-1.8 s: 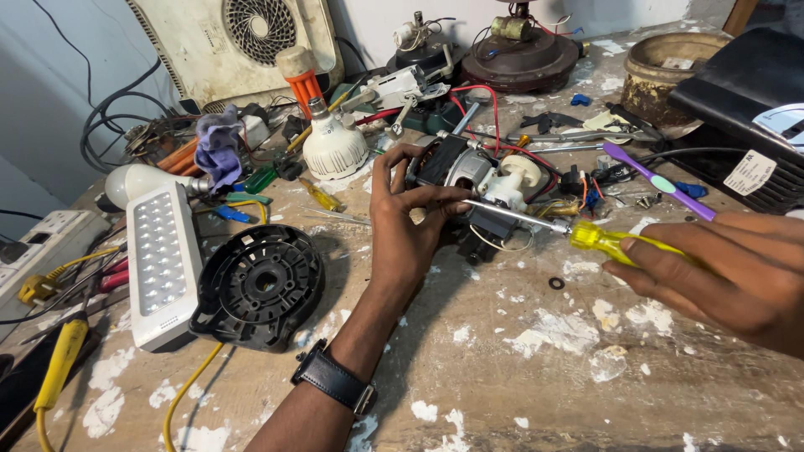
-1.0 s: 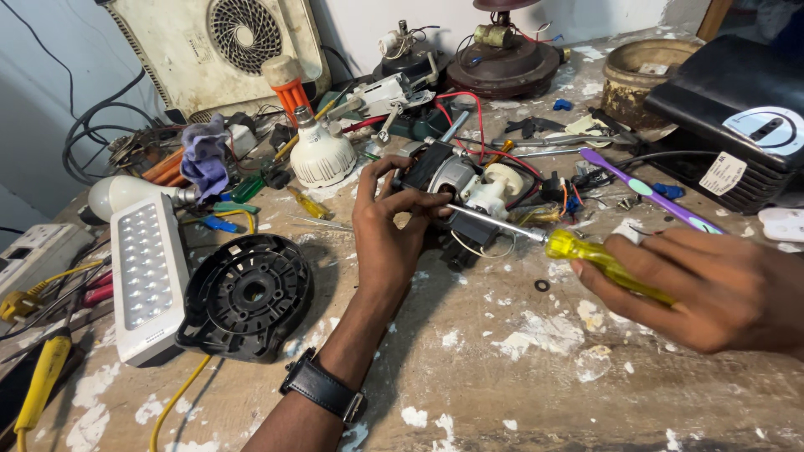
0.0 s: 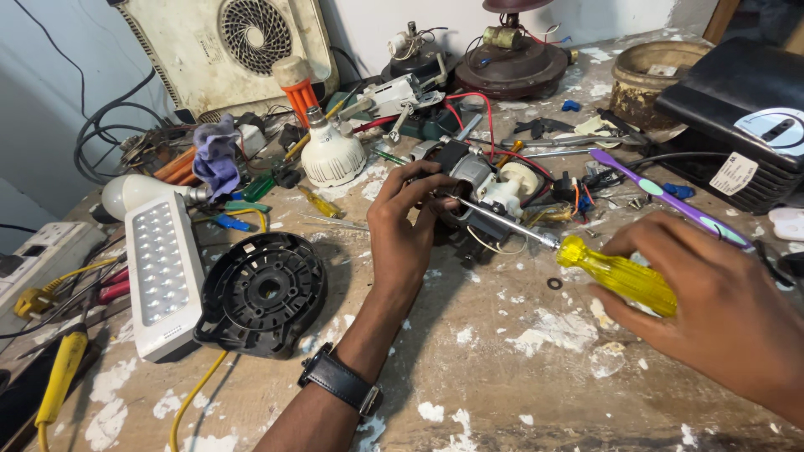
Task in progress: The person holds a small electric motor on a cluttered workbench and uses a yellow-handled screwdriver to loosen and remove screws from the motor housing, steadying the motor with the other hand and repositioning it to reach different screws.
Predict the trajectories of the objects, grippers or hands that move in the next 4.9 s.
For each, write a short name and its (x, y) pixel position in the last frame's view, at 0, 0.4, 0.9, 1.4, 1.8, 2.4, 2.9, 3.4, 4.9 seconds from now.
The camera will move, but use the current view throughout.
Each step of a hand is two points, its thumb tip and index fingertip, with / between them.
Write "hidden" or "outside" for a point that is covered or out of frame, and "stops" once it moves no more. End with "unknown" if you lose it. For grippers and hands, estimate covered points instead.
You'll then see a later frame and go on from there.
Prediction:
yellow-handled screwdriver: (569, 251) (567, 251) (558, 250) (552, 240) (559, 247) (547, 242) (540, 237) (537, 245) (535, 233)
left hand: (449, 204)/(450, 179) (449, 198)/(441, 173) (461, 208)/(453, 201) (540, 250)/(556, 246) (557, 262)/(568, 251) (546, 256)/(555, 248) (535, 248)/(545, 240) (525, 236)/(535, 231) (534, 235)/(535, 221)
right hand: (597, 292)/(615, 248) (610, 303)/(595, 250) (591, 264)/(597, 249) (584, 261)/(592, 244) (594, 281)/(609, 260) (587, 277)/(594, 254) (590, 297)/(595, 261) (574, 301)/(583, 260) (584, 285)/(598, 254)

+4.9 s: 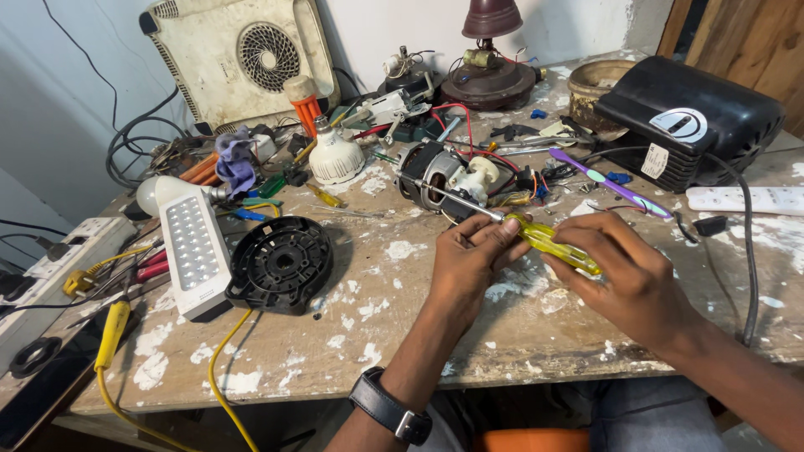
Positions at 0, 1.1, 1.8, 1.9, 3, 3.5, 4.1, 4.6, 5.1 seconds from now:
right hand: (552, 264)/(562, 235) (547, 274)/(562, 230) (550, 270)/(566, 234) (549, 273)/(553, 229) (549, 272)/(536, 231) (538, 279)/(542, 224) (539, 268)/(542, 231) (543, 267)/(553, 234) (544, 261)/(557, 229)

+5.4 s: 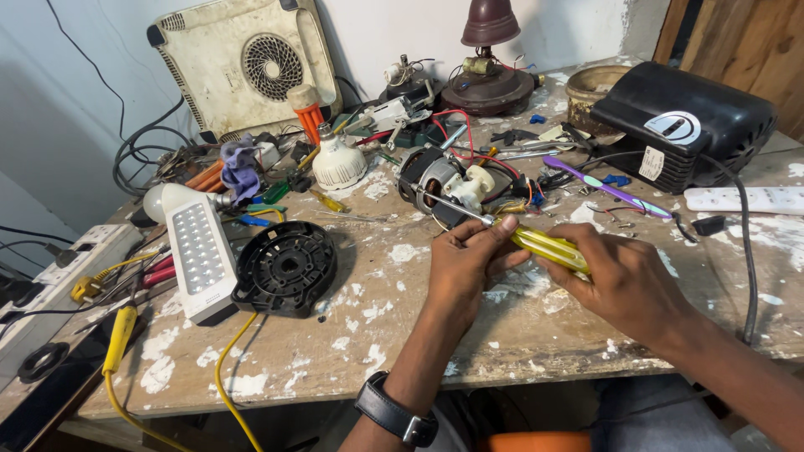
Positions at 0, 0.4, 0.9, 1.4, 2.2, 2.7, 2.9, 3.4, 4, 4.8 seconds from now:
left hand: (506, 222)/(510, 224) (503, 218)/(509, 216) (500, 220)/(507, 219) (496, 219)/(503, 213) (494, 216)/(503, 222) (488, 213)/(501, 214) (492, 216)/(506, 219) (491, 217)/(504, 218) (499, 221)/(507, 210) (502, 221)/(510, 207)
right hand: (545, 267)/(558, 231) (546, 268)/(562, 228) (544, 269)/(561, 232) (540, 274)/(559, 231) (543, 272)/(552, 239) (544, 275)/(551, 242) (545, 271)/(543, 231) (543, 273)/(537, 228) (541, 272)/(551, 233) (542, 273)/(545, 237)

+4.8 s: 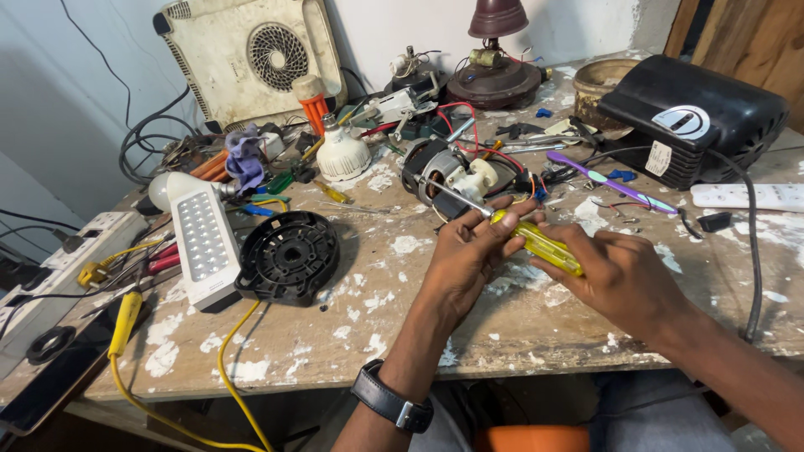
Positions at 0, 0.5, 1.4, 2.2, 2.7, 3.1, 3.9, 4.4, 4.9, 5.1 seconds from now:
right hand: (545, 268)/(549, 232) (546, 269)/(546, 225) (560, 271)/(537, 232) (545, 265)/(550, 225) (545, 268)/(546, 225) (543, 267)/(553, 230) (548, 263)/(556, 229) (552, 271)/(538, 236) (552, 279)/(531, 243) (551, 278)/(529, 243)

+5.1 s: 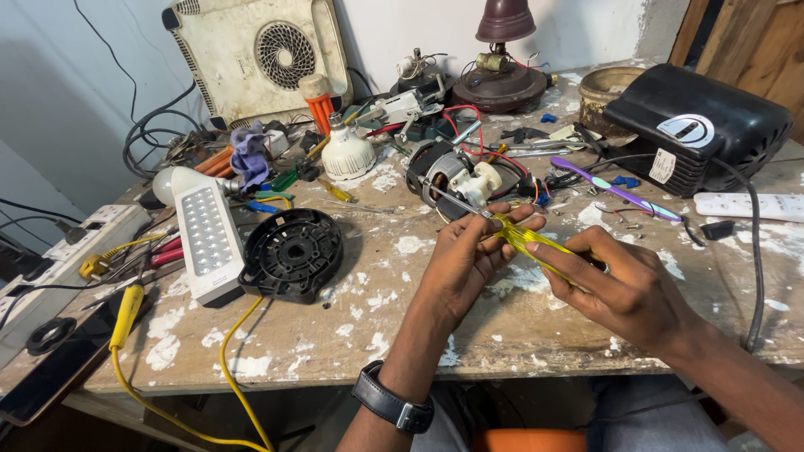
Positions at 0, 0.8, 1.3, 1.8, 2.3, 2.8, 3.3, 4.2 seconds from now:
left hand: (494, 221)/(512, 205) (505, 221)/(513, 203) (498, 218)/(509, 198) (501, 216)/(509, 201) (500, 211)/(512, 206) (493, 204)/(505, 217) (500, 211)/(510, 207) (499, 208)/(512, 215)
right hand: (552, 282)/(531, 247) (549, 282)/(538, 225) (552, 283)/(531, 247) (548, 280)/(544, 227) (551, 272)/(554, 227) (562, 270)/(553, 229) (550, 274)/(565, 237) (553, 276)/(547, 235)

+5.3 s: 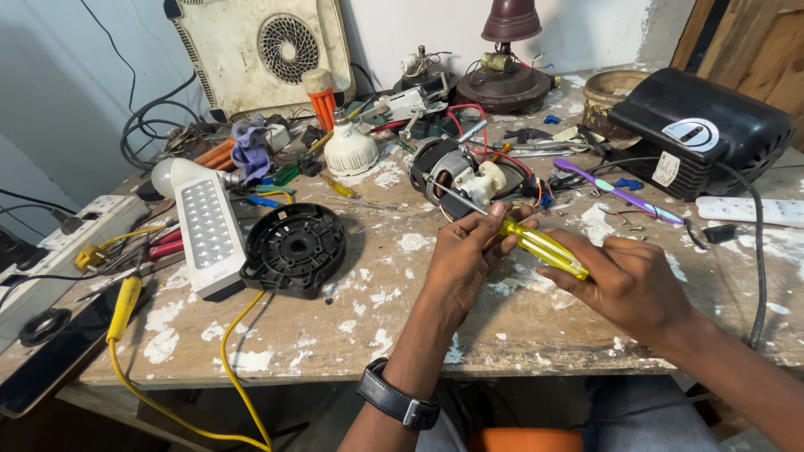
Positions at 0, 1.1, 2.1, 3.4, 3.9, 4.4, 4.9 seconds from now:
right hand: (548, 277)/(551, 228) (550, 276)/(555, 237) (533, 276)/(544, 242) (538, 263)/(562, 252) (539, 271)/(554, 248) (534, 275)/(554, 245) (533, 278)/(551, 248)

